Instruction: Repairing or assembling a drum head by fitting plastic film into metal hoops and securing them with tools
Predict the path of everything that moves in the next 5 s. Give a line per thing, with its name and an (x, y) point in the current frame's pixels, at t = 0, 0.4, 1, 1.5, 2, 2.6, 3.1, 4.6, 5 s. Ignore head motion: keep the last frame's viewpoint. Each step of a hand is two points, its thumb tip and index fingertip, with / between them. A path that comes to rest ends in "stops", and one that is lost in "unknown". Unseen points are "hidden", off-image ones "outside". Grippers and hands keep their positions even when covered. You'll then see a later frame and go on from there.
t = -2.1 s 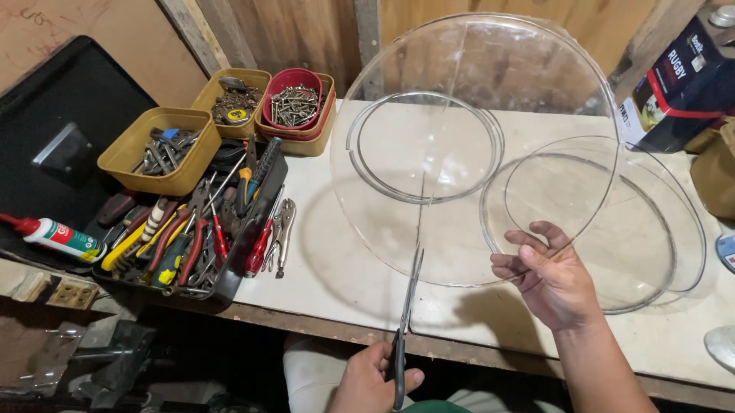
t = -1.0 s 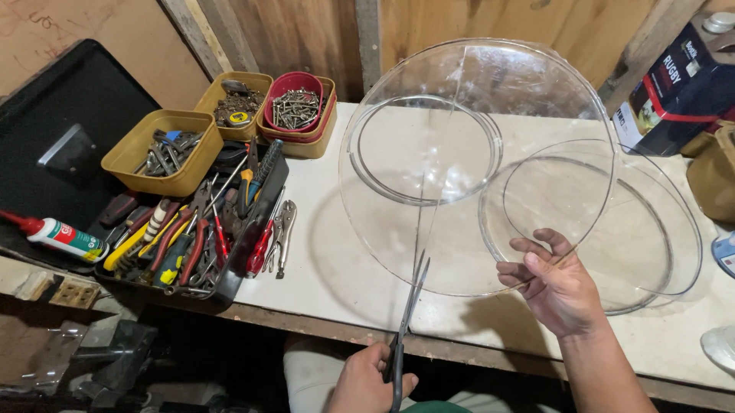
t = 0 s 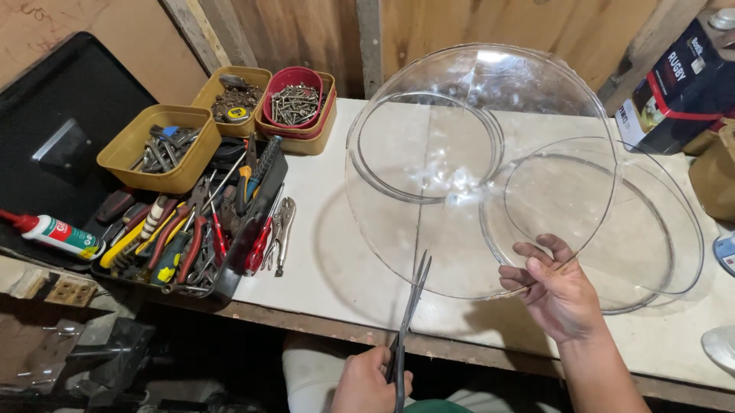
black-handled scissors: (403, 330) (406, 330) (407, 329) (408, 330) (409, 331) (406, 331) (405, 331) (409, 292) (416, 292)
clear plastic film disc: (480, 171) (491, 172) (493, 156) (484, 164) (471, 192) (468, 200) (488, 217) (463, 234) (458, 233)
left hand: (408, 375)/(396, 379) (415, 378)/(396, 382) (420, 379)/(400, 382) (418, 381)/(405, 376) (415, 380)/(402, 381) (407, 378)/(395, 377) (418, 381)/(398, 383) (430, 331)/(408, 339) (437, 331)/(413, 341)
right hand: (531, 265)/(538, 239) (537, 266)/(545, 242) (535, 273)/(543, 248) (538, 267)/(544, 241) (534, 271)/(538, 248) (528, 274)/(531, 251) (532, 279)/(537, 252) (501, 323)/(500, 306) (503, 320)/(504, 304)

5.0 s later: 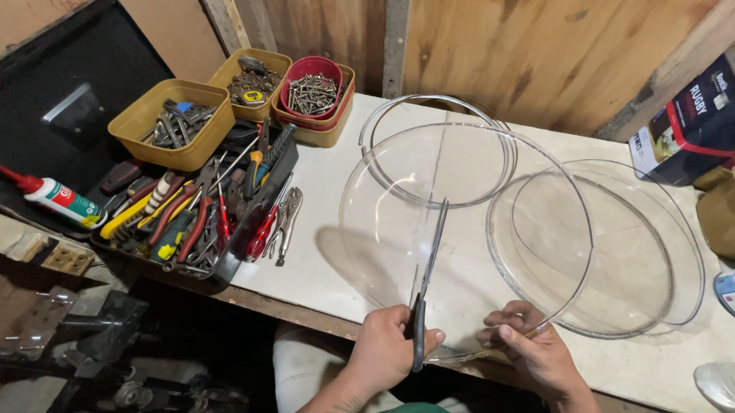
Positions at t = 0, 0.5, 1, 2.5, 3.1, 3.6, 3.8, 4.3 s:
black-handled scissors: (423, 293) (425, 274) (426, 259) (434, 226) (434, 224) (464, 216) (467, 224) (323, 249)
clear plastic film disc: (466, 239) (466, 251) (454, 261) (466, 291) (505, 297) (639, 219) (658, 226) (651, 236)
clear plastic film half-circle: hidden hidden hidden (380, 272) (413, 292) stops
left hand: (440, 334)/(415, 341) (448, 319)/(422, 328) (450, 299)/(424, 310) (453, 245)/(438, 252) (454, 239)/(438, 254) (465, 230)/(479, 256) (455, 246)/(470, 264) (346, 274)/(342, 279)
right hand: (503, 330)/(504, 314) (499, 334)/(500, 316) (491, 342)/(490, 324) (503, 358)/(500, 344) (528, 361)/(530, 340) (580, 304)/(594, 287) (594, 308)/(611, 293) (615, 302)/(632, 283)

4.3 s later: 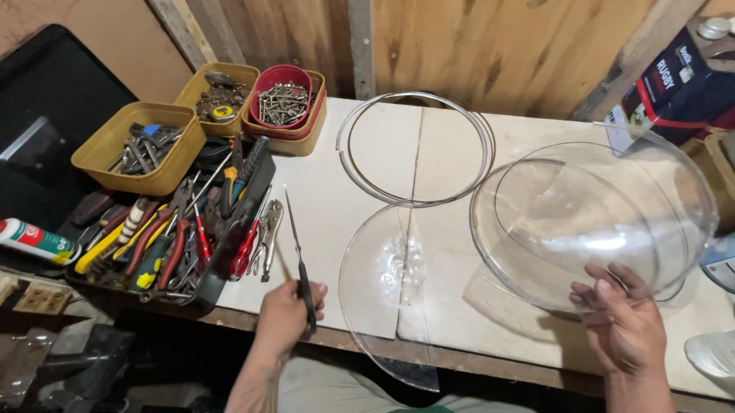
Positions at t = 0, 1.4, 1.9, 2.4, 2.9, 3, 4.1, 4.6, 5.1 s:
black-handled scissors: (301, 264) (314, 300) (263, 293) (272, 287) (317, 293) (314, 284) (308, 251) (326, 249) (329, 250)
clear plastic film disc: (626, 218) (477, 273) (460, 273) (456, 281) stops
clear plastic film half-circle: (386, 296) (370, 309) (332, 286) (348, 291) (413, 298) (413, 294) (420, 279) stops
left hand: (326, 287)/(323, 292) (340, 331)/(332, 330) (300, 316)/(293, 314) (307, 316)/(300, 315) (340, 330)/(332, 327) (340, 320)/(332, 317) (319, 272)/(327, 275) (322, 277)/(316, 274) (352, 325)/(343, 334)
right hand: (598, 287)/(612, 266) (527, 304)/(536, 286) (507, 324)/(512, 302) (482, 353)/(480, 343) (481, 291)/(476, 280) (481, 288)/(479, 279) (483, 286)/(486, 275) (489, 284)/(498, 277) (475, 294)/(478, 267)

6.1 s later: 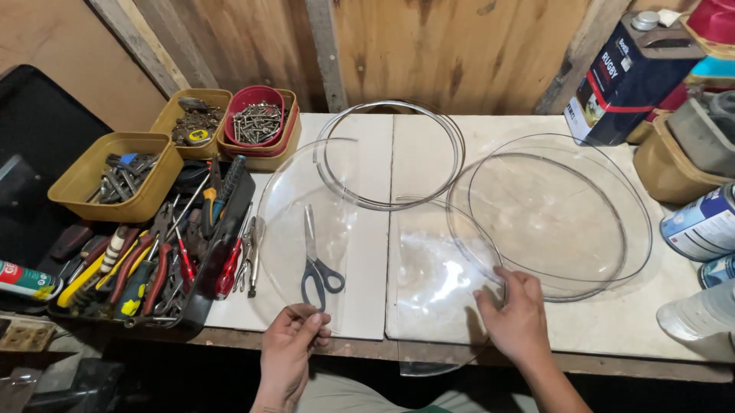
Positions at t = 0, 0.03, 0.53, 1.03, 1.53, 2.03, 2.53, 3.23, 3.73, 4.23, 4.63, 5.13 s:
clear plastic film disc: (446, 287) (445, 287) (438, 286) (414, 315) (405, 299) (410, 298) (379, 283) (382, 126) (400, 134) stops
clear plastic film half-circle: (303, 235) (303, 235) (346, 236) (393, 305) (400, 295) (404, 294) (371, 279) (375, 123) (396, 133) stops
dark-edged clear plastic sheet: (560, 208) (560, 208) (560, 208) (560, 208) (560, 208) (560, 208) (560, 208) (560, 208) (560, 208) (563, 197) (558, 188) (567, 140)
left hand: (319, 315)/(315, 311) (320, 315)/(316, 311) (299, 312)/(302, 292) (314, 303)/(320, 299) (307, 306)/(282, 283) (396, 345)/(403, 330) (363, 282)/(368, 283) (376, 133)/(375, 153) (392, 318)/(389, 315) (393, 328)/(392, 320) (393, 334)/(392, 328) (388, 336)/(385, 331)
right hand: (478, 295)/(496, 269) (479, 293)/(498, 266) (491, 296)/(500, 268) (464, 300)/(453, 292) (463, 280)/(463, 255) (474, 279)/(472, 262) (505, 291)/(505, 283) (499, 294)/(499, 293) (509, 287)/(535, 260) (571, 239)/(625, 236) (590, 239)/(597, 239) (580, 158)/(592, 133)

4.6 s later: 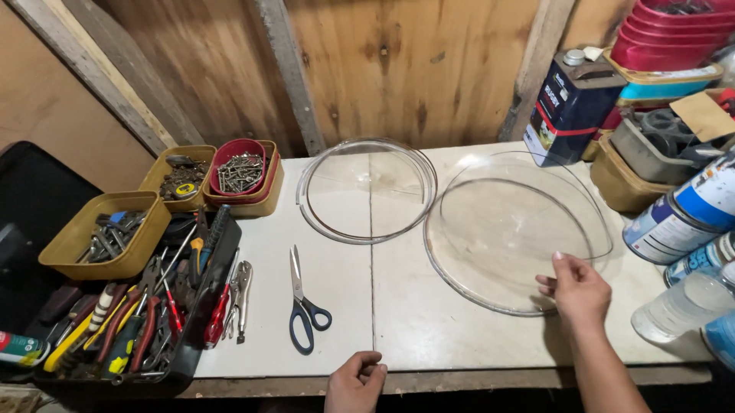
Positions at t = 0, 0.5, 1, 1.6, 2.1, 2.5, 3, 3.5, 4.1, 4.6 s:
black-handled scissors: (300, 301) (300, 301) (300, 301) (300, 301) (278, 300) (267, 317) (293, 317) (187, 269) (179, 299) (179, 299)
dark-edged clear plastic sheet: (526, 209) (521, 166) (411, 118) (365, 167) stops
clear drum head with metal hoop: (510, 247) (510, 247) (510, 247) (510, 247) (514, 254) (513, 273) (512, 271) (511, 273) (469, 314) (469, 315)
left hand: (383, 367)/(382, 361) (378, 370)/(376, 365) (374, 371)/(373, 365) (348, 348)/(345, 339) (299, 326)/(291, 321) (257, 311)/(233, 298) (294, 338)/(291, 319) (189, 296)/(180, 278) (376, 362)/(375, 362) (387, 382)/(388, 384)
right hand: (556, 254)/(564, 253) (525, 183)/(533, 160) (420, 195)/(431, 165) (470, 303)/(475, 285) (479, 321)/(481, 303) (467, 330)/(471, 317) (465, 330)/(467, 318) (465, 332)/(467, 320) (409, 404)/(414, 378) (442, 398)/(434, 383)

